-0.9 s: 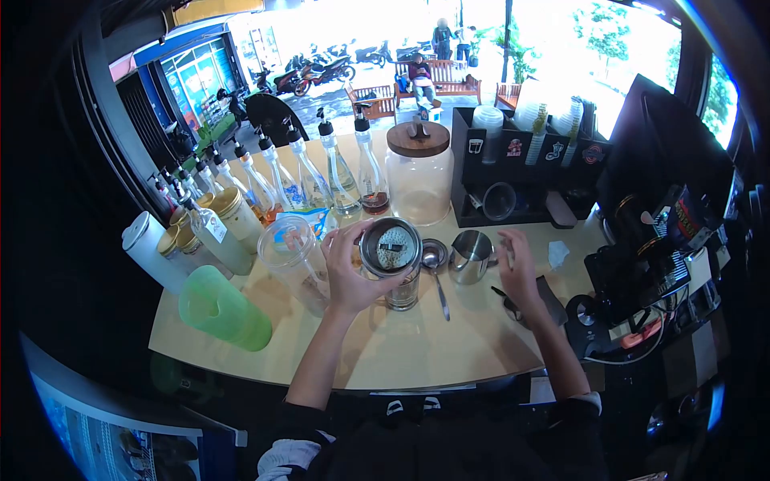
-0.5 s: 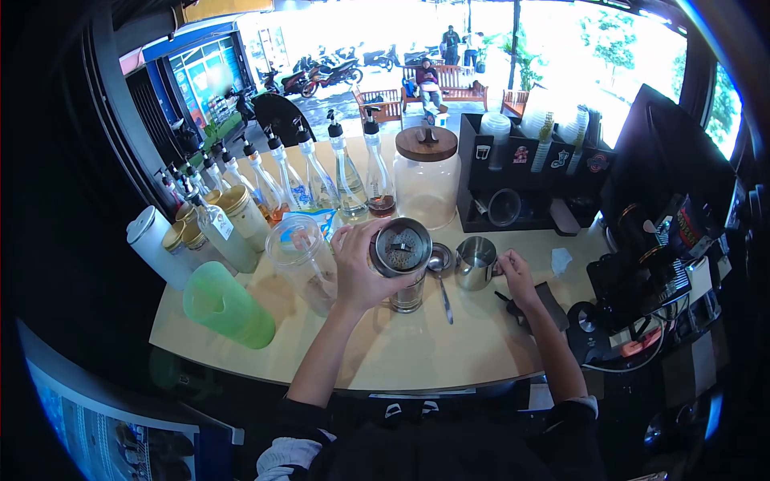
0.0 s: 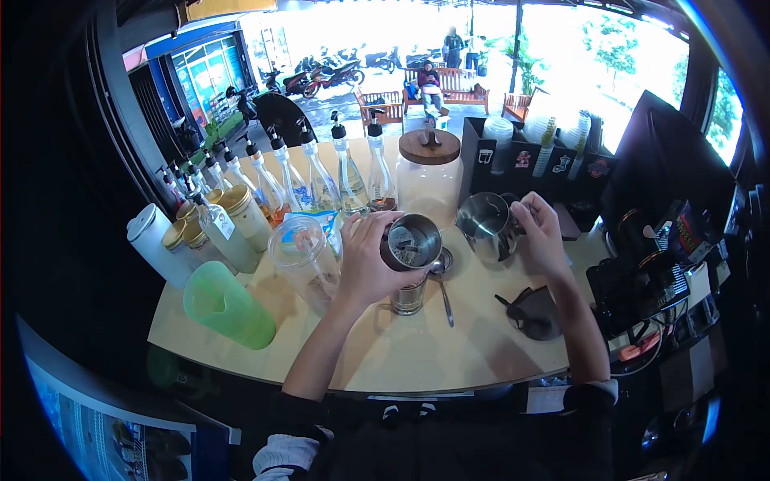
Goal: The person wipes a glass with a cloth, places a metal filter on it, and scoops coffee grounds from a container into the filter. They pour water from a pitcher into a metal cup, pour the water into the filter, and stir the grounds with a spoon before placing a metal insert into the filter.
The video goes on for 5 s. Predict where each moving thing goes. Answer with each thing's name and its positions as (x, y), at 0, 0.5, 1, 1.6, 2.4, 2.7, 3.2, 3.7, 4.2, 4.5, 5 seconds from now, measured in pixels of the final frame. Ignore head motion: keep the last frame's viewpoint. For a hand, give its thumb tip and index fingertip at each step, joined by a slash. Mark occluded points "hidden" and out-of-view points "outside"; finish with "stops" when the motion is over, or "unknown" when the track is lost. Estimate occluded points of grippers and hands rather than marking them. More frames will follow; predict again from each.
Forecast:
metal coffee filter cup: (410, 244) (413, 248) (413, 251) (412, 253) (411, 250) (409, 249) (401, 244) (394, 240) (400, 252) stops
small steel pitcher with handle: (488, 226) (465, 210) (454, 208) (456, 208) (452, 215) (460, 213) (473, 217) (484, 259) (482, 269) stops
left hand: (424, 265)/(403, 214) (428, 267)/(401, 218) (427, 270)/(401, 219) (425, 273)/(399, 223) (424, 269)/(399, 219) (421, 271)/(397, 219) (417, 263)/(388, 216) (406, 255)/(380, 210) (412, 267)/(388, 221) (413, 271)/(392, 223) (412, 278)/(383, 215)
right hand: (513, 201)/(518, 214) (472, 179)/(488, 186) (457, 180)/(476, 186) (456, 178)/(482, 185) (458, 185)/(475, 191) (461, 184)/(485, 190) (484, 187)/(497, 195) (502, 237)/(508, 246) (503, 251)/(510, 260) (507, 254)/(510, 265) (516, 249)/(517, 250)

